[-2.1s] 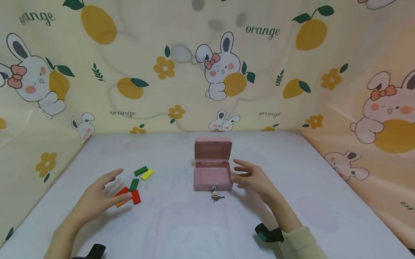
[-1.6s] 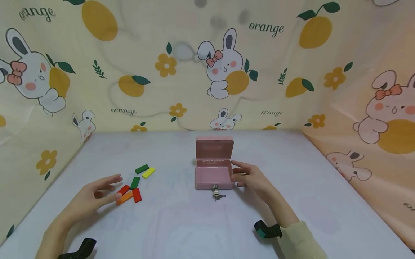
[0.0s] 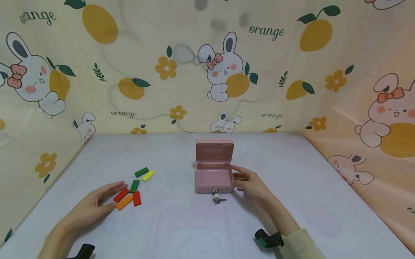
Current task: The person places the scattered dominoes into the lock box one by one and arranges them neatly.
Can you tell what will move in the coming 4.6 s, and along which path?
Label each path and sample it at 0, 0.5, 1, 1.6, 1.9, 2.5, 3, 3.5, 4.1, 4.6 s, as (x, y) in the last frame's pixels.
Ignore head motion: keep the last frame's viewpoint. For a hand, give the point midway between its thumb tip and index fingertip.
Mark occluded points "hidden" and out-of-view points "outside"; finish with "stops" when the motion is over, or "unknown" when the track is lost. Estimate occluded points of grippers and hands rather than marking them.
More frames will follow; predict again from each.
red domino: (121, 195) (121, 196) (121, 197) (119, 196) (121, 190) (166, 173) (199, 168) (208, 168) (220, 172) (224, 173)
left hand: (127, 193) (127, 194) (128, 195) (125, 194) (128, 186) (171, 172) (203, 166) (213, 168) (224, 172) (228, 173)

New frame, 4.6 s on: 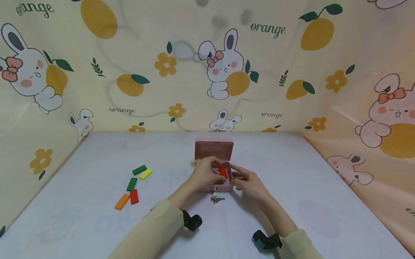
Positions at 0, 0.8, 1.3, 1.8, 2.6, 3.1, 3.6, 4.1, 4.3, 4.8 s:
left hand: (228, 171) (229, 174) (229, 174) (230, 173) (225, 172) (199, 172) (184, 174) (145, 179) (131, 187) (126, 195)

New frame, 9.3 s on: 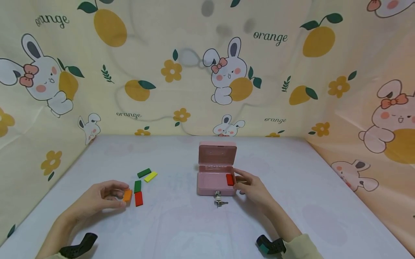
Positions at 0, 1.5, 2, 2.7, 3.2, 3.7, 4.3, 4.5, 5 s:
orange domino: (127, 196) (126, 184) (126, 183) (128, 183) (129, 182) (132, 184) (137, 186) (139, 186) (147, 184)
left hand: (132, 194) (130, 182) (132, 182) (133, 182) (135, 182) (137, 182) (143, 184) (144, 185) (152, 184)

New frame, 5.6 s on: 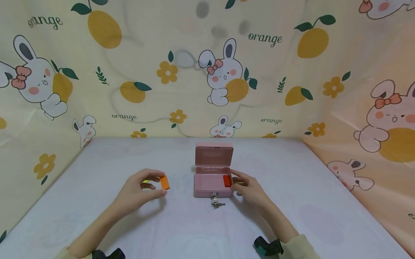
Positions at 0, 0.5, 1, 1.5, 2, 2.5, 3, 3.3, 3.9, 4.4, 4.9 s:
orange domino: (165, 183) (184, 180) (198, 177) (209, 176) (214, 177) (218, 179) (220, 179) (220, 180) (219, 182) (221, 182) (222, 181)
left hand: (170, 182) (189, 180) (203, 177) (214, 177) (219, 177) (222, 178) (225, 179) stops

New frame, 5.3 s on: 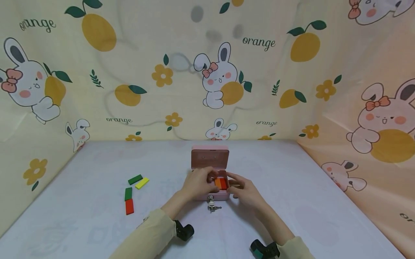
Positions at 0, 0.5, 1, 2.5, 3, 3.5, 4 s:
left hand: (223, 181) (223, 181) (222, 180) (187, 178) (147, 188) (132, 194) (135, 200)

